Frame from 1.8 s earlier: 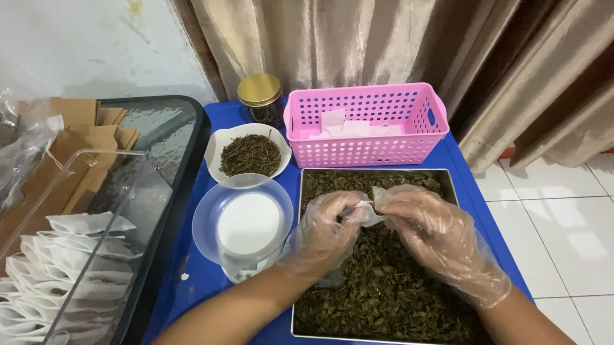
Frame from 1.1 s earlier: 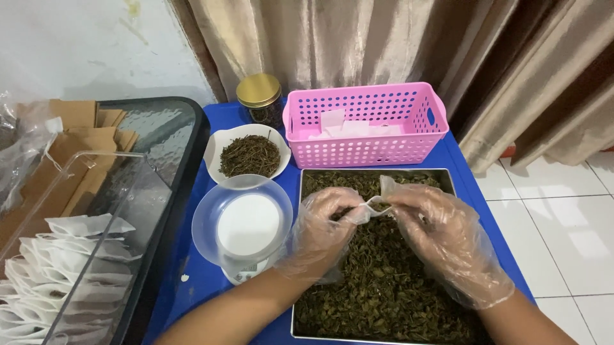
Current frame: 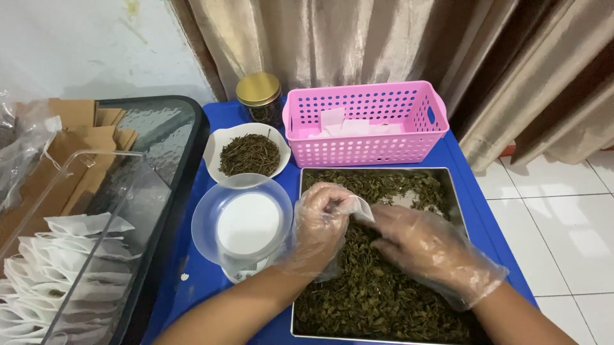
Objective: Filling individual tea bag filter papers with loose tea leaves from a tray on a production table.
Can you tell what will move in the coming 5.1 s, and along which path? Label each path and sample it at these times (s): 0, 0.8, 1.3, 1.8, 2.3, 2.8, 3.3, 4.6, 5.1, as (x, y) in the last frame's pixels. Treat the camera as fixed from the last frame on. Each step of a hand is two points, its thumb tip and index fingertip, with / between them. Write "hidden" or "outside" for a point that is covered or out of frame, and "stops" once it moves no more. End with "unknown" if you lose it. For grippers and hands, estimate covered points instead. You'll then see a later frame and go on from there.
white filter paper tea bag: (357, 208) (376, 218) (376, 219) (377, 220) (376, 221) (377, 220) (377, 220) (377, 219) (370, 219)
left hand: (354, 200)/(356, 207) (366, 210)/(365, 214) (366, 212)/(365, 217) (368, 213)/(366, 214) (366, 212)/(365, 214) (364, 214)/(364, 217) (365, 211)/(361, 213) (371, 213)/(367, 213) (369, 216)/(368, 218)
right hand: (380, 240)/(362, 220) (398, 200)/(395, 184) (393, 206)/(391, 192) (390, 207)/(388, 190) (388, 218)/(383, 206) (394, 210)/(388, 203) (393, 219)/(388, 212) (398, 216)/(385, 209) (387, 219)/(385, 213)

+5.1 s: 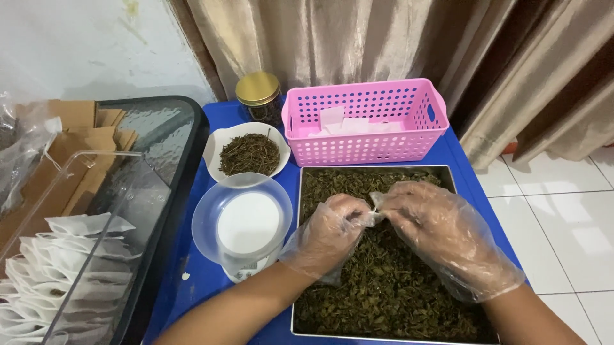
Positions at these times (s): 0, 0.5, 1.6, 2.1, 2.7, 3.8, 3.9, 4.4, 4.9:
white filter paper tea bag: (369, 218) (372, 219) (369, 220) (374, 209) (374, 211) (358, 195) (358, 195) (357, 201) (366, 210)
left hand: (368, 215)/(367, 217) (364, 216)/(371, 220) (369, 212)/(368, 217) (383, 227)/(374, 210) (380, 226)/(373, 221) (371, 211)/(359, 191) (366, 208)/(357, 191) (362, 213)/(359, 194) (362, 227)/(369, 205)
right hand: (387, 218)/(385, 212) (385, 214)/(380, 213) (380, 240)/(373, 232) (387, 217)/(379, 206) (383, 215)/(376, 211) (386, 227)/(377, 219) (383, 242)/(369, 226) (393, 218)/(386, 213) (403, 197)/(396, 189)

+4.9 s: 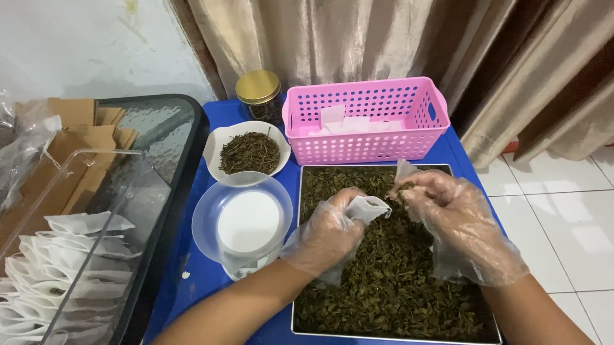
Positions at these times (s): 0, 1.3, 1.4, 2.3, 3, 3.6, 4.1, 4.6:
white filter paper tea bag: (366, 209) (368, 216) (369, 216) (368, 212) (380, 200) (391, 197) (390, 201) (267, 200)
left hand: (362, 226)/(370, 204) (360, 229)/(370, 210) (360, 229)/(371, 211) (365, 225)/(375, 209) (374, 221)/(374, 208) (385, 269)/(382, 240) (376, 270)/(383, 243) (380, 240)/(396, 245)
right hand: (403, 196)/(396, 188) (390, 216)/(386, 206) (388, 216)/(385, 209) (384, 219)/(378, 206) (397, 202)/(393, 199) (403, 199)/(397, 195) (396, 209)/(377, 208) (265, 194)/(242, 201)

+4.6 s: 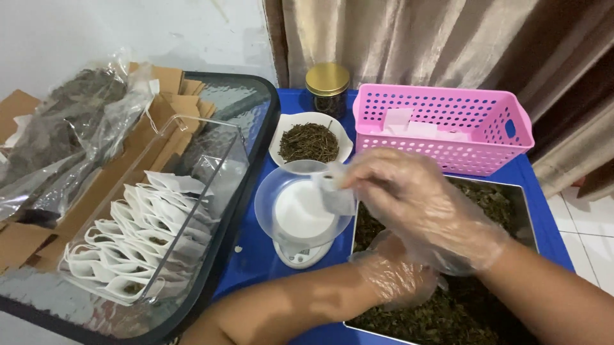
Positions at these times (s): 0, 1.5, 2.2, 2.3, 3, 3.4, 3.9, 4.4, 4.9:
white filter paper tea bag: (335, 192) (305, 211) (305, 211) (305, 211) (305, 211) (301, 208) (365, 185) (441, 245) (424, 225)
left hand: (429, 252)/(443, 261) (401, 312)/(420, 290) (400, 295)/(417, 290) (413, 277)/(424, 283) (420, 251)/(416, 246) (383, 234)/(383, 216) (375, 254)/(364, 224) (468, 260)/(448, 220) (440, 232)/(438, 215)
right hand: (365, 185)/(342, 187) (429, 263)/(409, 227) (441, 268)/(417, 226) (441, 266)/(418, 227) (325, 180)/(333, 198) (290, 219)/(282, 188) (362, 176)/(347, 170) (457, 230)/(444, 206) (463, 237)/(450, 227)

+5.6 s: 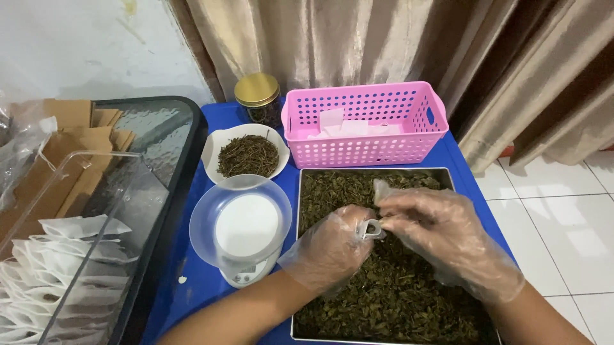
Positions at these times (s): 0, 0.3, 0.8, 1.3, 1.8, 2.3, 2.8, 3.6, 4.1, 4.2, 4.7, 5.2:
white filter paper tea bag: (369, 230) (370, 230) (369, 229) (370, 228) (371, 230) (370, 229) (368, 229) (364, 230) (364, 233) (364, 232) (361, 231) (370, 216)
left hand: (369, 239)/(373, 229) (368, 240)/(373, 229) (368, 235)/(374, 226) (369, 240)/(373, 225) (371, 241)/(375, 232) (367, 239)/(371, 230) (370, 238)/(371, 230) (368, 239)/(375, 227) (371, 239)/(373, 236) (370, 238)/(371, 242) (368, 236)/(371, 233) (379, 237)/(373, 198)
right hand: (386, 226)/(378, 206) (387, 225)/(376, 205) (382, 243)/(382, 238) (395, 211)/(389, 213) (392, 217)/(384, 218) (386, 223)/(377, 209) (389, 219)/(379, 211) (378, 234)/(372, 224) (396, 231)/(368, 227) (392, 234)/(368, 231) (380, 239)/(363, 231) (388, 213)/(380, 202)

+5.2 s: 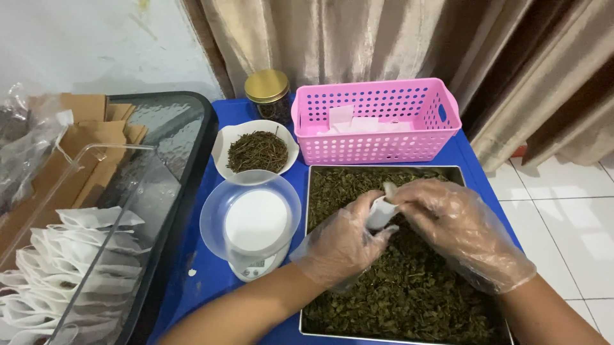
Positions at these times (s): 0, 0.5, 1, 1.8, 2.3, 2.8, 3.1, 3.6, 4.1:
white filter paper tea bag: (381, 213) (388, 210) (390, 215) (336, 212) (247, 218) stops
left hand: (391, 232)/(386, 194) (375, 225)/(370, 234) (373, 219)/(372, 229) (384, 260)/(384, 241) (373, 252)/(375, 235) (377, 260)/(379, 243) (378, 260)/(378, 244) (382, 262)/(379, 259) (374, 262)/(384, 258)
right hand: (401, 208)/(393, 198) (404, 205)/(388, 205) (394, 218)/(386, 209) (350, 208)/(322, 203) (231, 194)/(227, 209) (352, 232)/(335, 207) (375, 249)/(358, 213) (402, 259)/(371, 216) (385, 261)/(365, 227)

